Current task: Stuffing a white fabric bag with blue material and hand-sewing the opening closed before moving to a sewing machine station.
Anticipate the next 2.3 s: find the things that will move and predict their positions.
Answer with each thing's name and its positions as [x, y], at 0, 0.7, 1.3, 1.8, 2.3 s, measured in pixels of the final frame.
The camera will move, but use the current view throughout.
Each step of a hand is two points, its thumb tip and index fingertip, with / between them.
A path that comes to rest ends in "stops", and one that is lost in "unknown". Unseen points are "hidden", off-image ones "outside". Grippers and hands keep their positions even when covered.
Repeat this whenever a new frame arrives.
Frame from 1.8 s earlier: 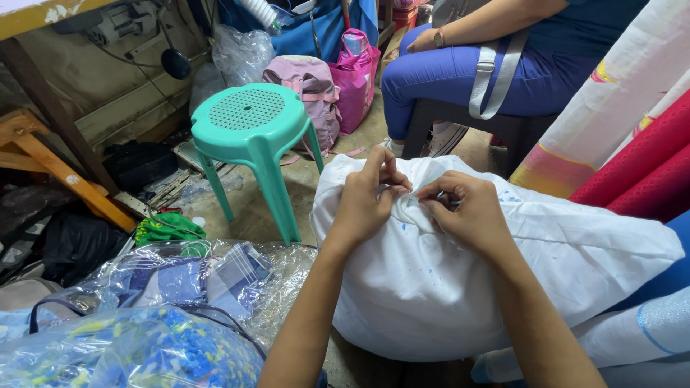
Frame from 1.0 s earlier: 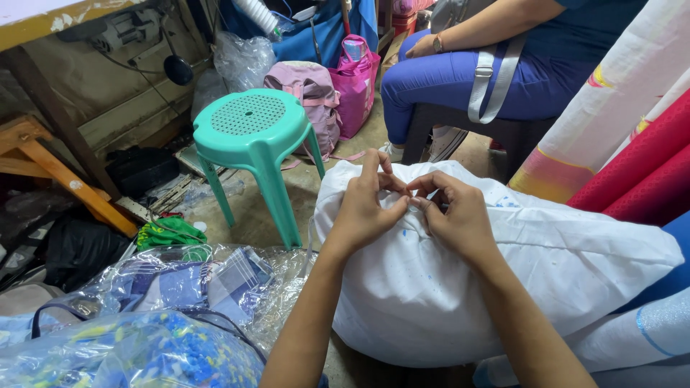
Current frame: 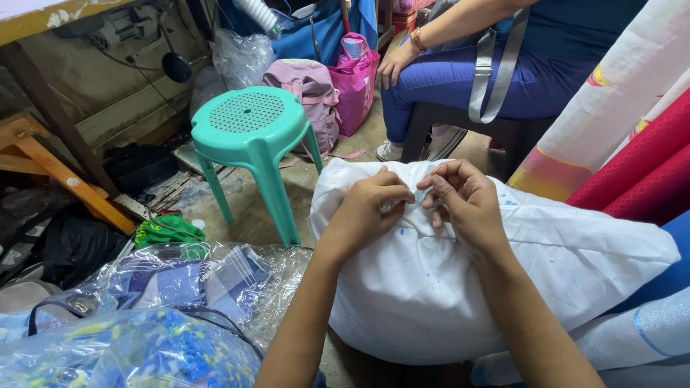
left hand: [405, 205]/[414, 203] [404, 205]/[403, 204] [404, 205]/[405, 205] [405, 208]/[409, 207] [391, 195]/[389, 193]
right hand: [433, 173]/[433, 175] [441, 169]/[443, 171] [453, 162]/[455, 165] [463, 158]/[465, 160] [462, 164]/[464, 168]

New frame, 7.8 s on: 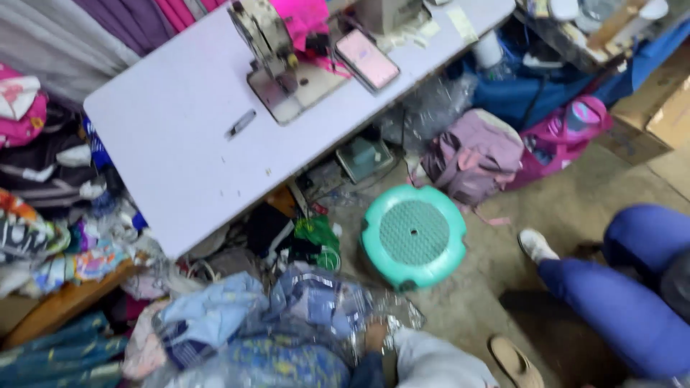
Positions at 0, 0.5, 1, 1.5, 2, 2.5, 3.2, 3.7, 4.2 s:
white stuffed fabric bag: [442, 364] outside outside outside outside outside outside outside outside
left hand: [431, 385]/outside [477, 380]/[481, 378] [480, 384]/[483, 383] [488, 374]/[492, 372] [490, 373]/[491, 372] [486, 372]/[488, 371] [483, 372]/[484, 370] [482, 371]/[482, 369] outside
right hand: [494, 333]/[489, 342] outside outside outside outside outside outside outside outside

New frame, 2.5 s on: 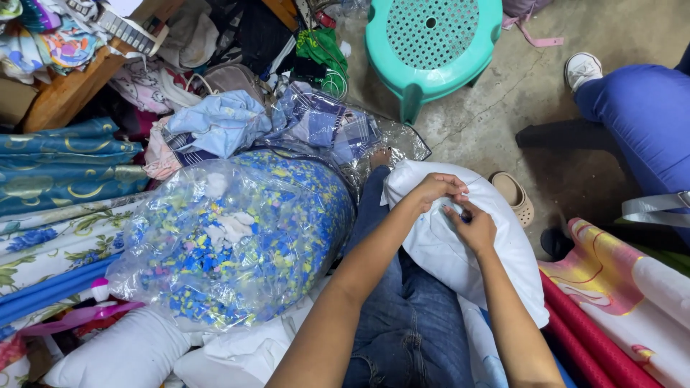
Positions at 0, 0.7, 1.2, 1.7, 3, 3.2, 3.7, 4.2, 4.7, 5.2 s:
white stuffed fabric bag: [464, 235] [462, 245] [464, 250] [466, 263] outside outside outside outside hidden hidden
blue-handled thread snips: [465, 216] [454, 215] [457, 216] [486, 237] [413, 9] outside outside [471, 188] [437, 70] outside
left hand: [466, 191]/[468, 190] [463, 192]/[464, 191] [462, 190]/[462, 189] [446, 214]/[447, 210] outside outside outside outside [377, 47]/[392, 27] outside
right hand: [444, 210]/[453, 209] [434, 211]/[450, 213] [435, 212]/[449, 209] [464, 231]/[464, 217] [384, 17]/[389, 13] outside outside [449, 180]/[448, 173] [401, 74]/[412, 70] outside

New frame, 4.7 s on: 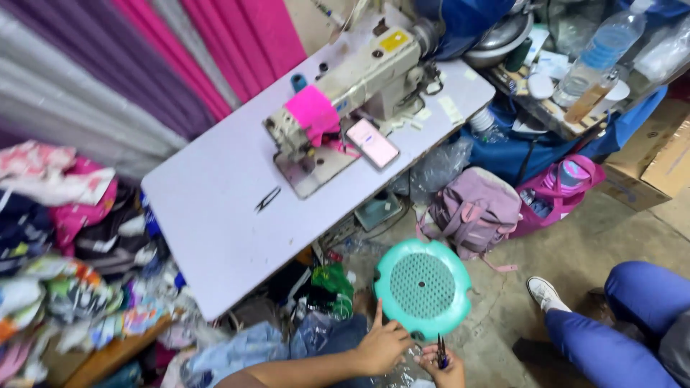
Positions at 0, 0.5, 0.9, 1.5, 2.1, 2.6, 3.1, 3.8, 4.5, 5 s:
blue-handled thread snips: [442, 354] [363, 240] [327, 182] [330, 174] stops
length of white thread: hidden hidden hidden [361, 32] outside outside [345, 110] [325, 68] [292, 39] [336, 182]
left hand: [402, 359]/[409, 345] [311, 246]/[319, 248] [268, 208]/[271, 210] [263, 205]/[268, 207] [264, 206]/[268, 209] [265, 205]/[269, 210] [264, 205]/[267, 209] [266, 209]/[268, 210] [269, 209]/[269, 211] [267, 213]/[257, 208]
right hand: [415, 355]/[423, 349] [345, 246]/[350, 237] [326, 190]/[329, 173] [360, 32]/[364, 28] outside outside [351, 110]/[351, 109] [329, 73]/[332, 68] [301, 47]/[295, 56] [344, 181]/[337, 184]

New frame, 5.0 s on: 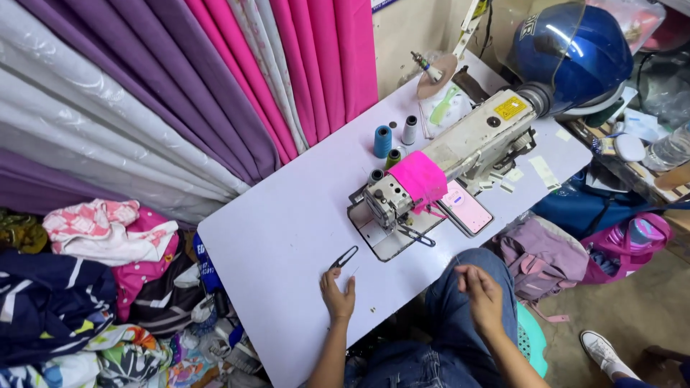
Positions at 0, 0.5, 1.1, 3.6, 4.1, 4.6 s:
length of white thread: [457, 267] [487, 354] [569, 338] hidden hidden hidden
left hand: [351, 277]/[340, 271] [434, 296]/[467, 282] [423, 173]/[431, 173] unknown
right hand: [470, 268]/[457, 269] [502, 354]/[491, 361] [616, 361]/[608, 363] [407, 233]/[404, 224] [333, 256]/[311, 229] [319, 257]/[323, 261]

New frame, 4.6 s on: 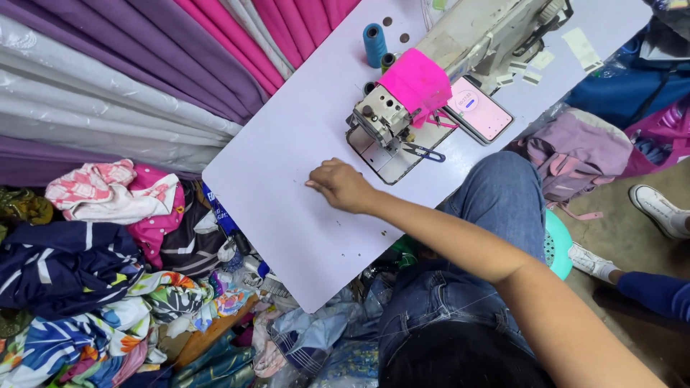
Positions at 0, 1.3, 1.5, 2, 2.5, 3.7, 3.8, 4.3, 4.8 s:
black thread snips: [349, 180] [349, 180] [349, 180] [349, 180] [345, 185] [349, 189] [354, 196] [379, 181] [359, 177]
length of white thread: hidden [319, 183] [326, 218] [324, 301] [293, 205] [335, 215] [331, 209] [357, 188] [344, 171]
left hand: [44, 336]/[22, 324] [110, 385]/[105, 381] [128, 367]/[112, 362] [344, 179]/[349, 167] [286, 198]/[295, 205] [331, 233]/[336, 227] [322, 219]/[331, 210] [345, 176]/[351, 175] [343, 177]/[349, 177]
right hand: [306, 185]/[314, 189] [331, 173]/[334, 168] [330, 217]/[333, 215] [328, 329]/[342, 329] [351, 202]/[349, 194] [328, 197]/[329, 194] [332, 200]/[334, 197] [371, 186]/[364, 191] [348, 164]/[356, 181]

